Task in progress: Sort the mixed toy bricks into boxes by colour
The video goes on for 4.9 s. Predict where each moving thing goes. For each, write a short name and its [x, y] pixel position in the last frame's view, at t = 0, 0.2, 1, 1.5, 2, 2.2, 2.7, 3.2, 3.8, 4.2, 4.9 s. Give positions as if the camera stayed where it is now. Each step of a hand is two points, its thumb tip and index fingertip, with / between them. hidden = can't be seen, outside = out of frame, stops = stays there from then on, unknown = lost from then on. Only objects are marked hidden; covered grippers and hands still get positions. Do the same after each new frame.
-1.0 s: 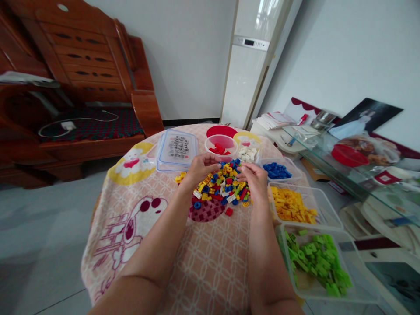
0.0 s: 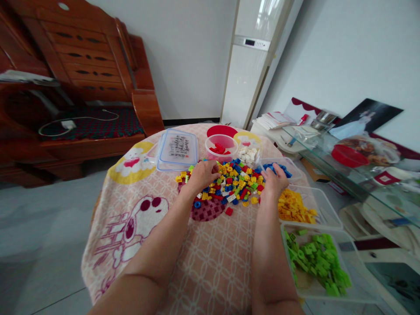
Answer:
left hand: [218, 175]/[218, 174] [221, 174]/[221, 171] [223, 172]/[223, 171] [215, 183]/[216, 180] [217, 173]/[214, 179] [221, 170]/[214, 178] [228, 168]/[220, 178] [210, 168]/[207, 173] [205, 165]/[205, 168] [206, 166]/[206, 170] [207, 167]/[207, 171]
right hand: [267, 168]/[272, 163] [252, 165]/[252, 164] [229, 169]/[228, 171] [270, 166]/[275, 166] [234, 168]/[233, 168] [223, 173]/[223, 172] [224, 172]/[224, 172] [267, 167]/[272, 165] [229, 191]/[227, 187] [231, 188]/[228, 183] [269, 169]/[276, 164]

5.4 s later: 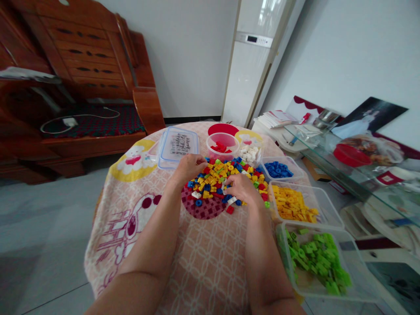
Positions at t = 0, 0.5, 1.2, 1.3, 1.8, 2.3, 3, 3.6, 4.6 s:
left hand: [206, 165]/[207, 167] [204, 163]/[206, 166] [211, 168]/[211, 168] [214, 164]/[213, 163] [220, 155]/[216, 144] [225, 167]/[227, 169] [201, 158]/[204, 158] stops
right hand: [225, 192]/[224, 188] [234, 180]/[233, 178] [260, 167]/[261, 161] [259, 166]/[259, 161] [259, 166]/[259, 161] [249, 170]/[245, 169] [251, 165]/[251, 162] [232, 175]/[230, 178] [227, 180]/[228, 181]

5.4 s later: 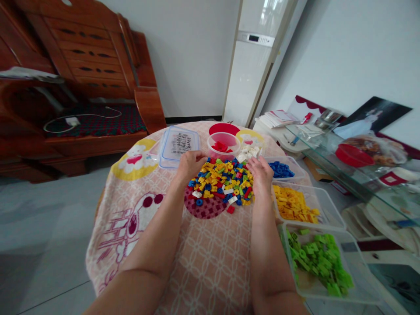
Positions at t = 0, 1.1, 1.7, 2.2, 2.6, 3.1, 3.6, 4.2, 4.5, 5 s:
white toy brick: [198, 194] [198, 194] [198, 194] [198, 194] [195, 194] [221, 164] hidden hidden hidden hidden
white toy brick: [228, 191] [228, 191] [228, 191] [228, 191] [228, 191] [228, 191] [228, 191] [229, 185] [229, 183] [230, 179]
right hand: [253, 161]/[258, 154] [244, 160]/[247, 150] [248, 162]/[242, 161] [245, 166]/[239, 159] [196, 195]/[198, 194] [220, 165]/[220, 166] [244, 164]/[242, 164] [228, 192]/[222, 192] [228, 189]/[223, 187] [231, 175]/[228, 177]

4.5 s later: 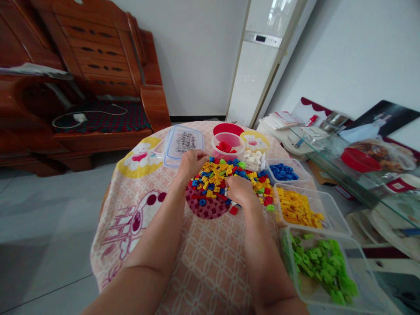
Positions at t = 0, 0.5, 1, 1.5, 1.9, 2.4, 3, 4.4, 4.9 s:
left hand: [207, 158]/[209, 159] [207, 158]/[208, 160] [208, 158]/[210, 160] [207, 158]/[209, 159] [208, 158]/[210, 160] [208, 158]/[209, 160] [208, 158]/[210, 160] [216, 170]/[224, 172] [216, 162]/[219, 162]
right hand: [231, 190]/[226, 188] [235, 176]/[232, 177] [255, 162]/[255, 156] [230, 188]/[227, 190] [227, 186]/[225, 185] [246, 163]/[246, 161] [246, 166]/[243, 166] [252, 167]/[248, 168] [234, 186]/[237, 185]

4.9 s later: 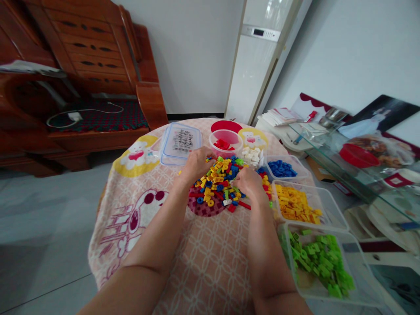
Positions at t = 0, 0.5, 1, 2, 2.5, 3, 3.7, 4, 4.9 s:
left hand: [213, 160]/[216, 160] [213, 160]/[216, 160] [213, 161]/[215, 161] [224, 177]/[227, 177] [233, 197]/[242, 196] [227, 185]/[234, 184] [224, 166]/[230, 160] [223, 162]/[228, 159] [222, 159]/[225, 158]
right hand: [232, 183]/[235, 183] [236, 180]/[231, 181] [235, 183]/[231, 184] [258, 161]/[256, 156] [261, 159]/[258, 155] [256, 160]/[252, 158] [243, 177]/[240, 179] [237, 177]/[240, 177] [240, 188]/[236, 189]

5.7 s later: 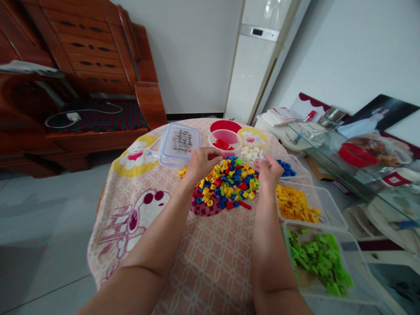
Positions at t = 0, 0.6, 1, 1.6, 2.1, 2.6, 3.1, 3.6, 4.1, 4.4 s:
small white toy brick: hidden [226, 160] [247, 158] hidden hidden hidden hidden hidden hidden hidden
left hand: [221, 158]/[224, 158] [225, 162]/[227, 160] [219, 157]/[221, 155] [205, 156]/[207, 152] [210, 162]/[213, 158] stops
right hand: [259, 159]/[260, 153] [221, 162]/[220, 166] [245, 158]/[246, 158] [247, 164]/[245, 164] [233, 179]/[233, 180] [271, 159]/[274, 156] [260, 161]/[257, 158] [240, 173]/[238, 171] [240, 174]/[238, 171] [246, 164]/[247, 162]

